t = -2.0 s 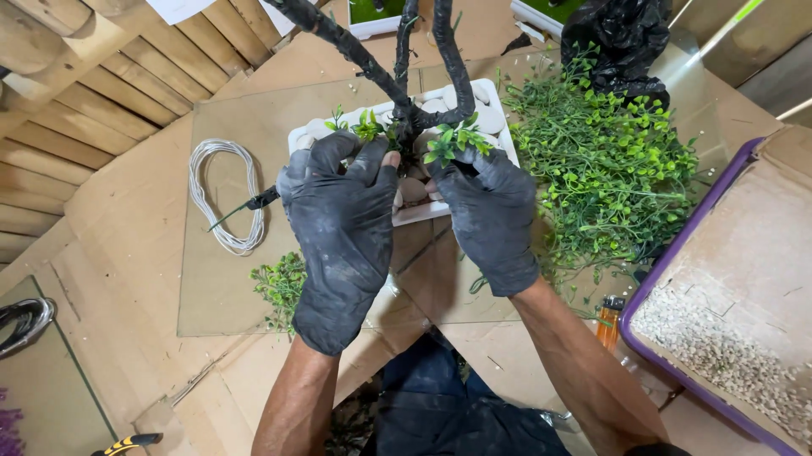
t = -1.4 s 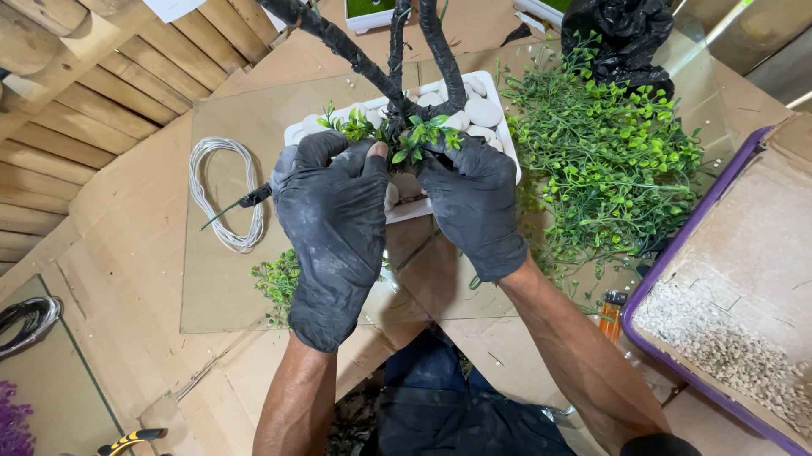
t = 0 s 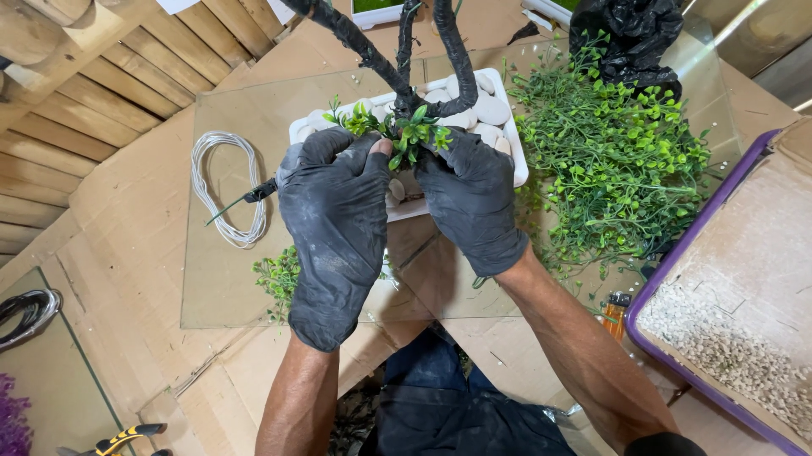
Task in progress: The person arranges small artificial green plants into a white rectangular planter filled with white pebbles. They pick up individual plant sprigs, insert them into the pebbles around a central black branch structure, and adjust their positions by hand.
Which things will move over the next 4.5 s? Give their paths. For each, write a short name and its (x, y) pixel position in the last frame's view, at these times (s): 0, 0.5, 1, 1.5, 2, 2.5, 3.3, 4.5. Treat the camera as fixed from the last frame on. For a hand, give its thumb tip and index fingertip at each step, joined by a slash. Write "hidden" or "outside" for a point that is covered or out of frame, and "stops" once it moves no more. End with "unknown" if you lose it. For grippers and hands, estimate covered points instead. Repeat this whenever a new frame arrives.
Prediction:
green leafy artificial sprig: (417, 136) (408, 138) (403, 140) (407, 158) stops
green leafy artificial sprig: hidden hidden hidden (484, 274) (484, 274) (484, 274) (473, 259) (482, 192)
left hand: (375, 139)/(379, 151) (372, 142)/(377, 148) (370, 148)/(375, 145) (375, 152)/(373, 142) (387, 221)/(371, 206) (474, 291)/(462, 282) (463, 272)/(451, 267) (438, 221)/(424, 197)
right hand: (420, 158)/(422, 134) (412, 155)/(416, 133) (416, 152)/(405, 130) (449, 166)/(443, 136) (512, 189)/(516, 171) (524, 256)/(525, 241) (516, 270)/(527, 253) (461, 208)/(471, 184)

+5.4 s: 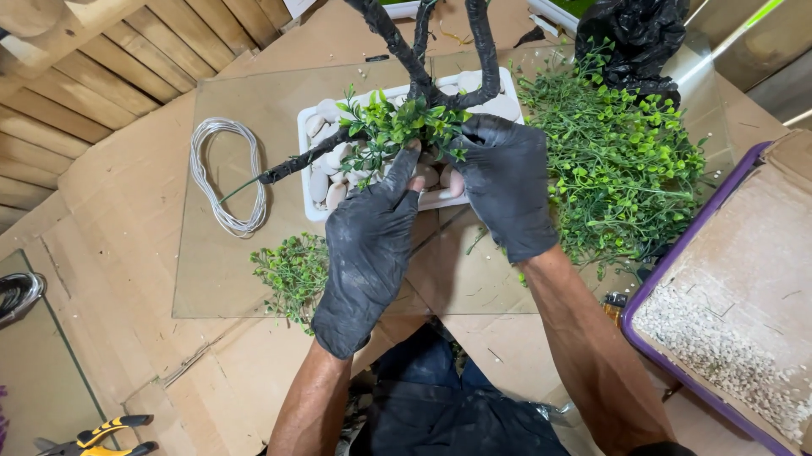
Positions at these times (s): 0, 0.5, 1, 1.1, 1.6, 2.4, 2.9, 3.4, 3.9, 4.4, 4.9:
left hand: (420, 185)/(413, 155) (421, 183)/(414, 154) (421, 182)/(414, 155) (423, 181)/(415, 154) (425, 181)/(414, 152) (434, 219)/(424, 195) (481, 248)/(470, 236) (475, 242)/(466, 251) (498, 258)/(483, 259) (517, 271)/(507, 258) (399, 295)/(390, 293)
right hand: (445, 133)/(439, 147) (433, 144)/(433, 159) (427, 134)/(435, 124) (424, 130)/(431, 118) (430, 140)/(430, 125) (486, 162)/(500, 139) (534, 208)/(536, 204) (550, 234)/(546, 220) (546, 251)/(546, 231) (551, 244)/(547, 232) (482, 267)/(480, 256)

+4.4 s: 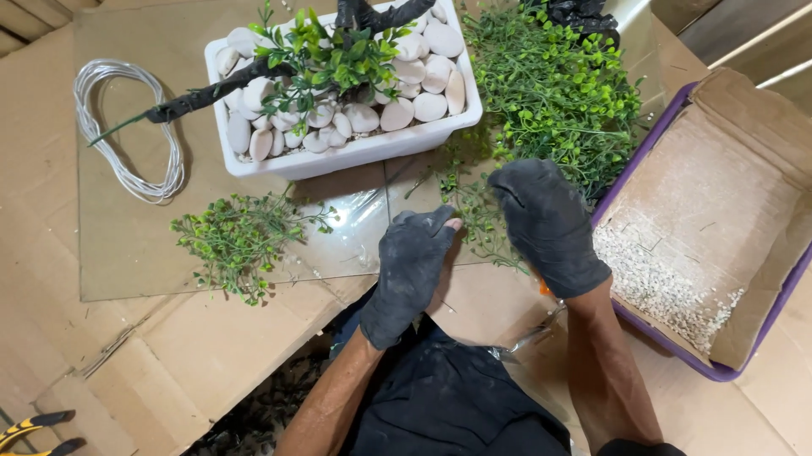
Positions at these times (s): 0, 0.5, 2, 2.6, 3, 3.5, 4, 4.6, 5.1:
small dark green sprig with curved stem: hidden hidden hidden hidden hidden (553, 172) (493, 172) (428, 212) (418, 236)
left hand: (466, 220)/(456, 208) (347, 256)/(338, 254) (224, 244)/(219, 241) (243, 266)/(236, 252) (302, 263)/(294, 284) (495, 168)/(508, 150) (488, 162)/(476, 148) (412, 205)/(404, 194) (421, 215)/(399, 220)
right hand: (498, 191)/(495, 177) (431, 218)/(428, 207) (434, 219)/(433, 211) (532, 179)/(530, 167) (571, 178)/(555, 164) (543, 170)/(554, 156) (624, 139)/(611, 137) (602, 154)/(659, 117) (557, 156)/(560, 151)

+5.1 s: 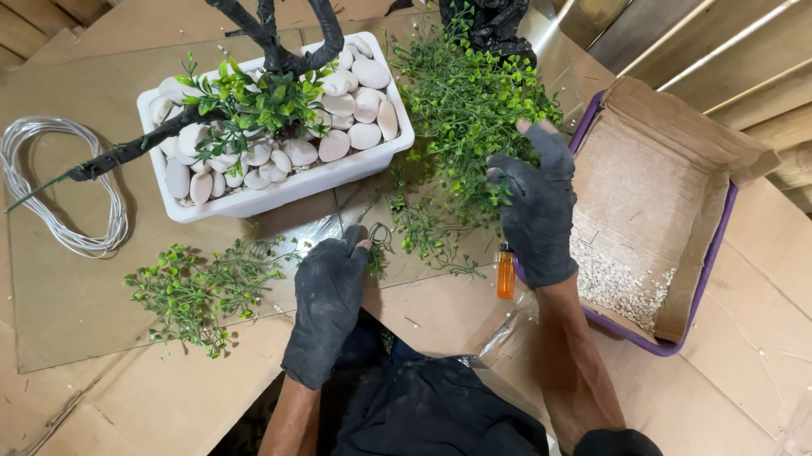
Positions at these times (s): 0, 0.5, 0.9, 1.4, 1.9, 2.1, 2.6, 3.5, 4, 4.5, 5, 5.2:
small dark green sprig with curved stem: (377, 253) (365, 250) (354, 246) stops
green sprig with lime tips: hidden (547, 160) (533, 173) (455, 196) (437, 204) (429, 207) (424, 263) (390, 249) (374, 214) (364, 206) (359, 207) (390, 193)
green sprig with pointed leaves: hidden hidden hidden hidden (482, 172) (491, 171) (512, 236) (422, 177) (386, 158) (363, 168) (346, 165) (392, 157)
left hand: (378, 233)/(358, 239) (419, 215)/(402, 194) (492, 179)/(487, 165) (464, 153)/(456, 145) (455, 153)/(446, 151) (431, 151)/(443, 143) (446, 211)/(459, 223) (326, 203)/(353, 209) (338, 186)/(336, 171) (322, 180)/(332, 194) (321, 182)/(331, 196) (345, 184)/(352, 194)
right hand: (492, 164)/(493, 159) (516, 152)/(516, 146) (497, 162)/(504, 147) (480, 180)/(490, 152) (471, 181)/(484, 163) (487, 168)/(503, 152) (452, 223)/(457, 188) (377, 182)/(385, 170) (329, 169)/(340, 158) (355, 209)/(363, 116) (339, 220)/(331, 172) (360, 206)/(352, 165)

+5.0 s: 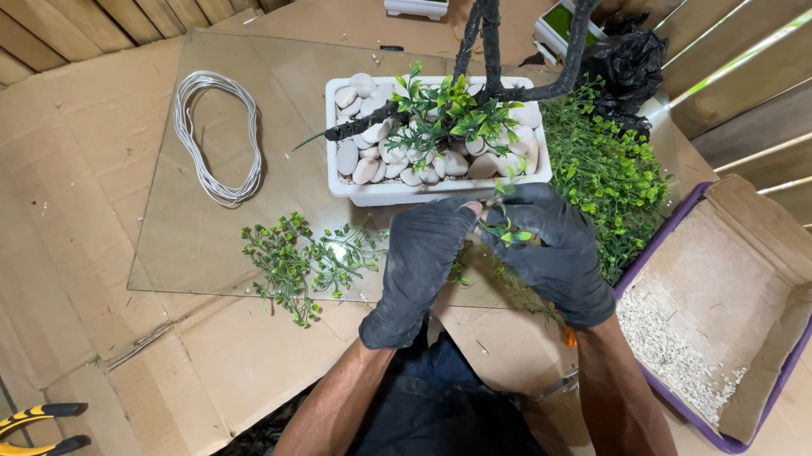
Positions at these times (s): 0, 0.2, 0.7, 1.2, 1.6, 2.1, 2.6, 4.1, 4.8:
green sprig with lime tips: (510, 232) (535, 226) (551, 156) (497, 126) (496, 127) (490, 127) (487, 126) (488, 127) (494, 122)
green sprig with pointed leaves: (510, 193) (547, 195) (558, 141) (506, 117) (503, 120) (498, 120) (495, 119) (495, 121) (502, 115)
left hand: (483, 201)/(477, 215) (497, 208)/(489, 218) (474, 184)/(467, 178) (457, 188)/(445, 173) (446, 191)/(452, 160) (445, 192)/(449, 163) (446, 200)/(447, 166) (440, 194)/(442, 164) (444, 193)/(447, 158)
right hand: (488, 238)/(498, 195) (502, 230)/(511, 194) (501, 183)/(517, 168) (476, 142)/(501, 129) (463, 141)/(496, 118) (457, 138)/(488, 118) (467, 124)/(474, 120) (462, 130)/(472, 111) (473, 137)/(495, 104)

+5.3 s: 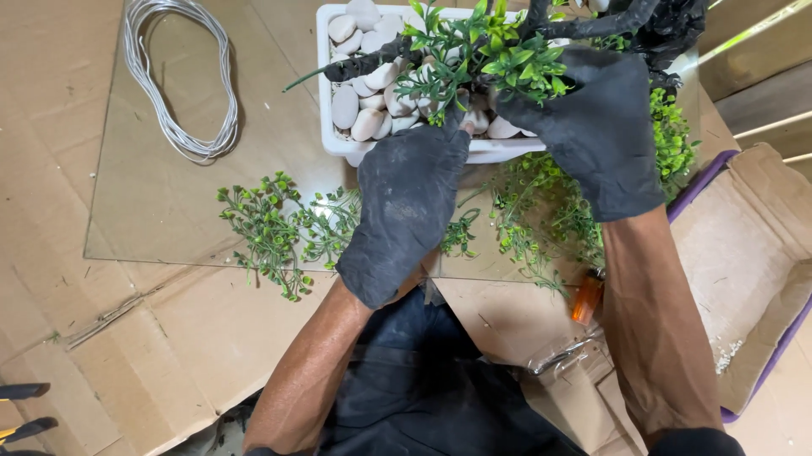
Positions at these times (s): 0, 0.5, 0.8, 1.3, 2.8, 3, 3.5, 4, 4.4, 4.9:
small dark green sprig with curved stem: (458, 234) (458, 234) (458, 234) (458, 234) (523, 215) (528, 208) (504, 193) (514, 180) (529, 173) (534, 145)
left hand: (465, 137)/(455, 164) (458, 145)/(467, 114) (465, 145)/(469, 110) (449, 142)/(442, 111) (497, 238)/(486, 233) (508, 236)/(502, 230) (513, 231)/(507, 229) (506, 177)/(488, 163) (483, 161)/(475, 146) (485, 142)/(485, 135)
right hand: (500, 95)/(533, 56) (616, 157)/(643, 123) (630, 193)/(635, 175) (658, 197)/(665, 184) (560, 214)/(576, 195) (560, 213)/(559, 178) (521, 185)/(533, 171) (527, 179)/(544, 157) (521, 198)/(551, 158) (538, 159)/(557, 144)

